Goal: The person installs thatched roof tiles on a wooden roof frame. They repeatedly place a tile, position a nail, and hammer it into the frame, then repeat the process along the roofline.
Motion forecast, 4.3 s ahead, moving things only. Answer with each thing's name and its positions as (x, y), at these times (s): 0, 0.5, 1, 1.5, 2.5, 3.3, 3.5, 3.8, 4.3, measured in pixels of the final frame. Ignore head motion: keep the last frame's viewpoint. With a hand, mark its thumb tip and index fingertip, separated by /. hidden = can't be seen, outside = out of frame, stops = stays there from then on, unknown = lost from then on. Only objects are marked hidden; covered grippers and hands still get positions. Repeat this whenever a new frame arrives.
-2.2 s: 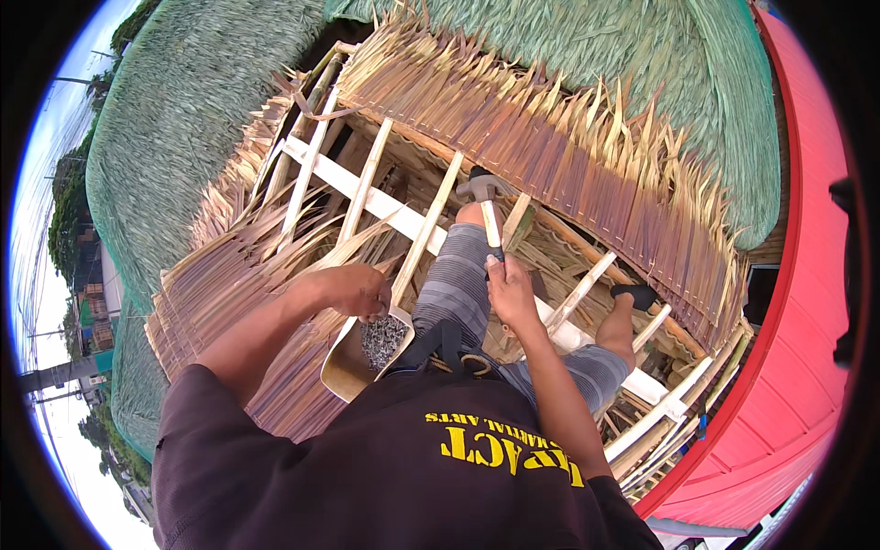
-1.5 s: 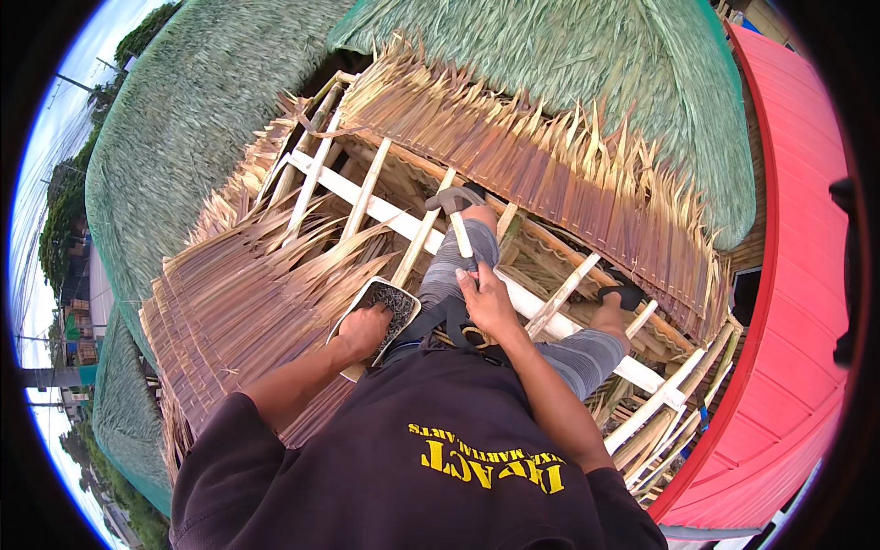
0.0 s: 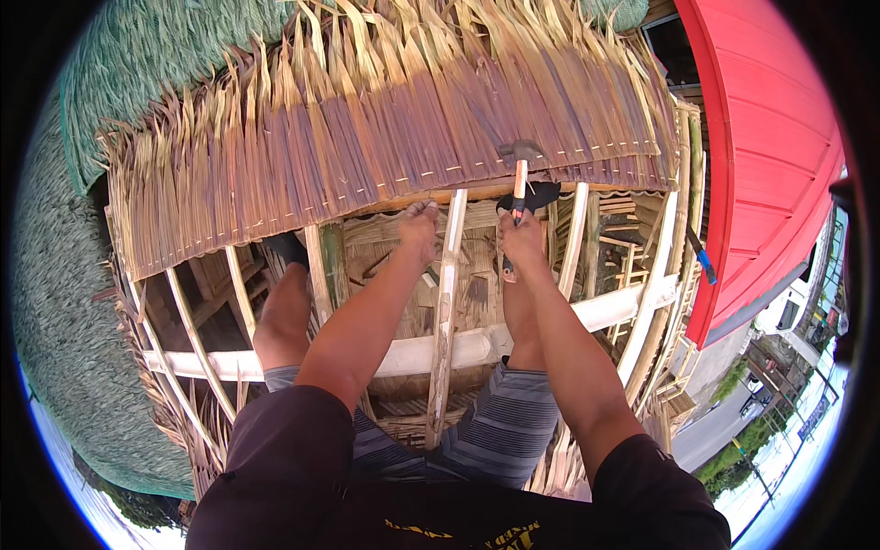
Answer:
claw hammer: (521, 176) (547, 170) (474, 210) (476, 220) (477, 220) (474, 197) (513, 255) (519, 192) (617, 217)
left hand: (433, 200)/(432, 197) (429, 192)/(424, 190) (432, 202)/(427, 199) (448, 206)/(445, 200) (432, 194)/(426, 197) (433, 194)/(435, 194) (434, 193)/(433, 194) (493, 243)/(497, 225) (576, 202)/(576, 195)
right hand: (502, 213)/(503, 220) (511, 201)/(517, 206) (469, 252)/(477, 253) (472, 255)/(482, 256) (477, 256)/(486, 256) (472, 246)/(484, 242) (472, 246)/(485, 243) (500, 238)/(507, 242) (608, 249)/(610, 249)

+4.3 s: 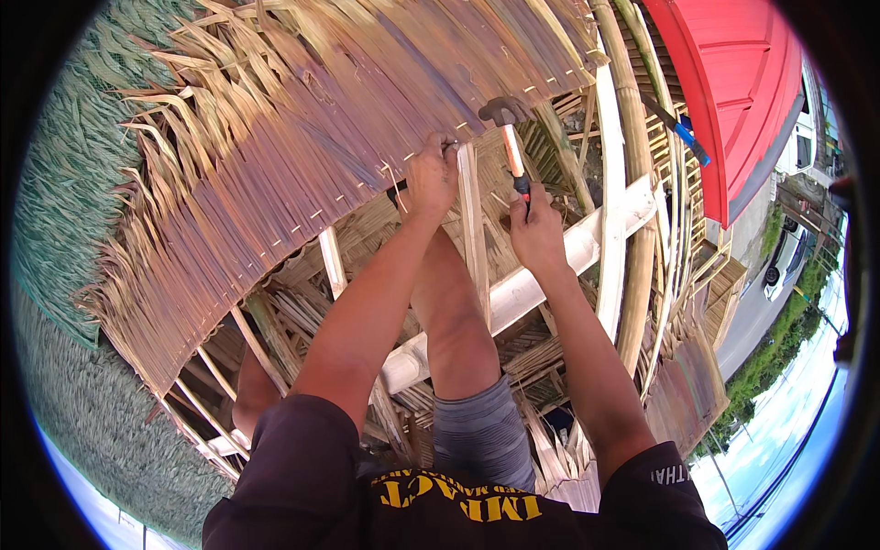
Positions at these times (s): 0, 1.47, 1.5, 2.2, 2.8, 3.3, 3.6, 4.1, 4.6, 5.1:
claw hammer: (512, 146) (491, 155) (485, 159) (487, 147) (270, 459) (305, 471) (320, 426) (577, 183) (614, 92) (636, 104)
left hand: (454, 151)/(450, 143) (421, 152)/(424, 150) (422, 151)/(424, 150) (392, 193)/(399, 190) (332, 537)/(336, 530) (358, 514)/(352, 507) (356, 530)/(353, 525) (484, 260)/(490, 236) (554, 94)/(552, 86) (593, 90)/(587, 81)
right hand: (514, 195)/(521, 191) (503, 199)/(513, 198) (501, 196)/(512, 195) (495, 193)/(508, 196) (306, 481)/(324, 456) (340, 490)/(358, 466) (357, 454)/(375, 434) (525, 245)/(535, 244) (568, 92)/(578, 98) (632, 144)/(649, 117)

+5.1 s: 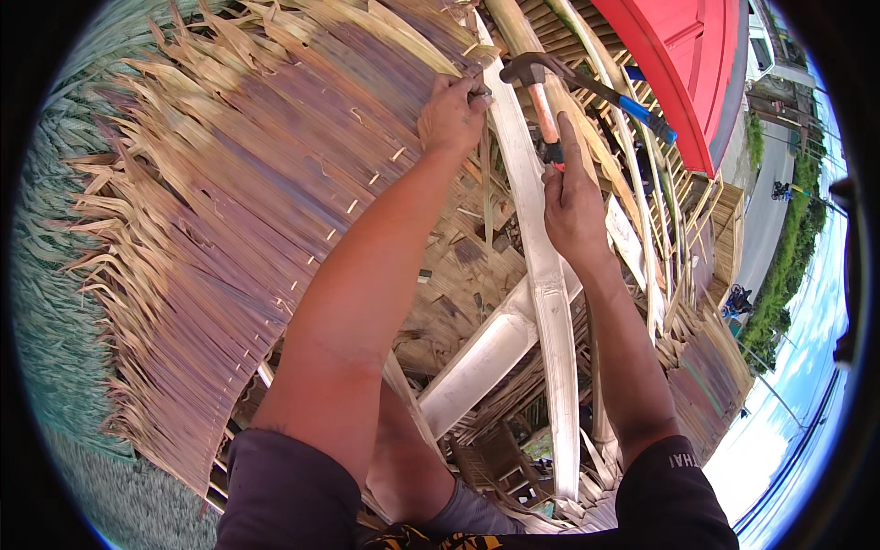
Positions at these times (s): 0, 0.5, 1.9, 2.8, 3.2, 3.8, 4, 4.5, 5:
claw hammer: (542, 107) (526, 89) (315, 425) outside outside outside outside outside outside
left hand: (486, 102)/(478, 91) (486, 101)/(473, 93) (273, 479)/(259, 461) outside outside outside outside outside outside
right hand: (552, 170)/(567, 120) (554, 173)/(544, 112) (370, 460)/(354, 424) outside outside outside outside outside outside

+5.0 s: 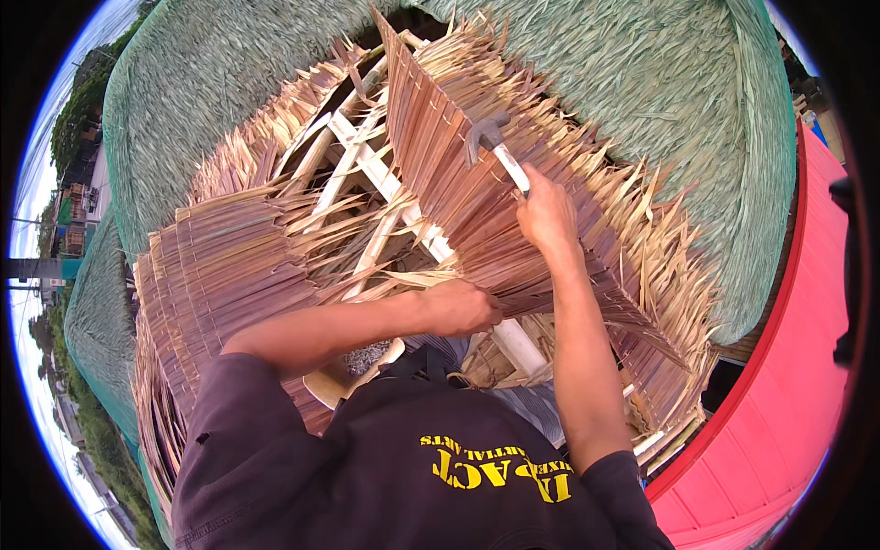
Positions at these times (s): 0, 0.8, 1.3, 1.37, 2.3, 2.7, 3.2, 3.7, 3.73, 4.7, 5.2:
claw hammer: (509, 165) (484, 288) (461, 300) (460, 302) (657, 226) (556, 235) (537, 243) (536, 219) (534, 216) (522, 200) (509, 220)
brown palm thatch panel: (502, 220) (493, 258) (480, 274) (481, 278) (628, 131) (558, 176) (524, 169) (521, 168) (522, 169) (538, 168) (538, 168)
left hand: (485, 331)/(490, 322) (380, 364)/(381, 351) (382, 298)/(383, 291) (382, 271)/(382, 265) (570, 126)/(568, 123) (519, 172)/(518, 171) (480, 166)/(480, 167) (470, 170)/(469, 169) (470, 170)/(469, 169) (493, 200)/(494, 197) (483, 188)/(478, 181)
right hand: (521, 195)/(523, 166) (510, 309)/(500, 287) (480, 324)/(474, 302) (479, 327)/(475, 305) (634, 204)/(636, 195) (547, 219)/(550, 217) (528, 230)/(531, 231) (522, 215)/(523, 218) (520, 214)/(521, 217) (517, 217)/(519, 219) (509, 239)/(512, 244)

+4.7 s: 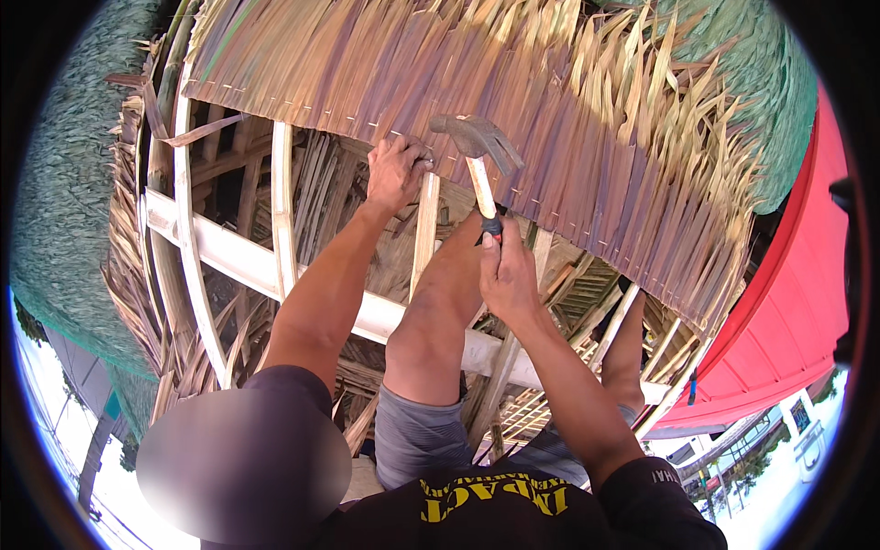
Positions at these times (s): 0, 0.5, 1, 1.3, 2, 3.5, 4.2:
claw hammer: (481, 183) (469, 195) (516, 219) (572, 144) (541, 209) (372, 487) (349, 546)
left hand: (426, 165)/(426, 157) (400, 145)/(387, 135) (404, 143)/(396, 140) (405, 142)/(397, 142) (405, 144)/(399, 141) (377, 487)/(374, 477) (352, 546)/(364, 542)
right hand: (485, 233)/(490, 225) (481, 238)/(490, 236) (496, 227)/(501, 218) (502, 206)/(505, 201) (488, 219)/(494, 209) (401, 505)/(422, 482) outside/(381, 536)

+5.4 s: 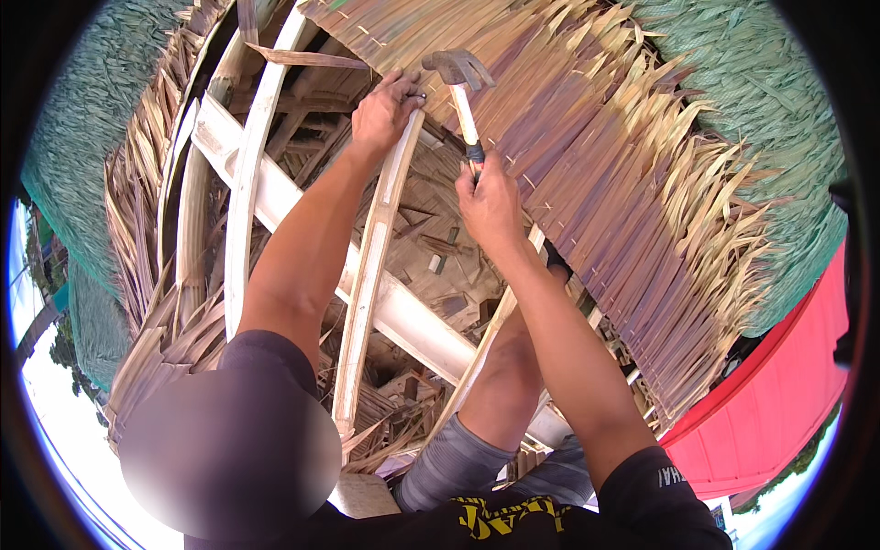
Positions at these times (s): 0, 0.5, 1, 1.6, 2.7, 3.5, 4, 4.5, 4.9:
claw hammer: (463, 110) (545, 98) (565, 120) (493, 64) outside outside (306, 14) outside (577, 326)
left hand: (418, 101)/(417, 93) (406, 68)/(396, 63) (402, 71)/(393, 70) (450, 136)/(452, 112) (308, 13)/(304, 11) (306, 14)/(303, 12) (288, 21)/(292, 8) (288, 30)/(283, 20) (402, 223)/(411, 203)
right hand: (465, 168)/(479, 167) (512, 176)/(526, 179) (486, 158)/(502, 148) (461, 118)/(468, 133) (339, 33)/(347, 25) (337, 30)/(347, 24) (320, 26)/(332, 16) (350, 48)/(363, 36) (558, 388)/(570, 366)

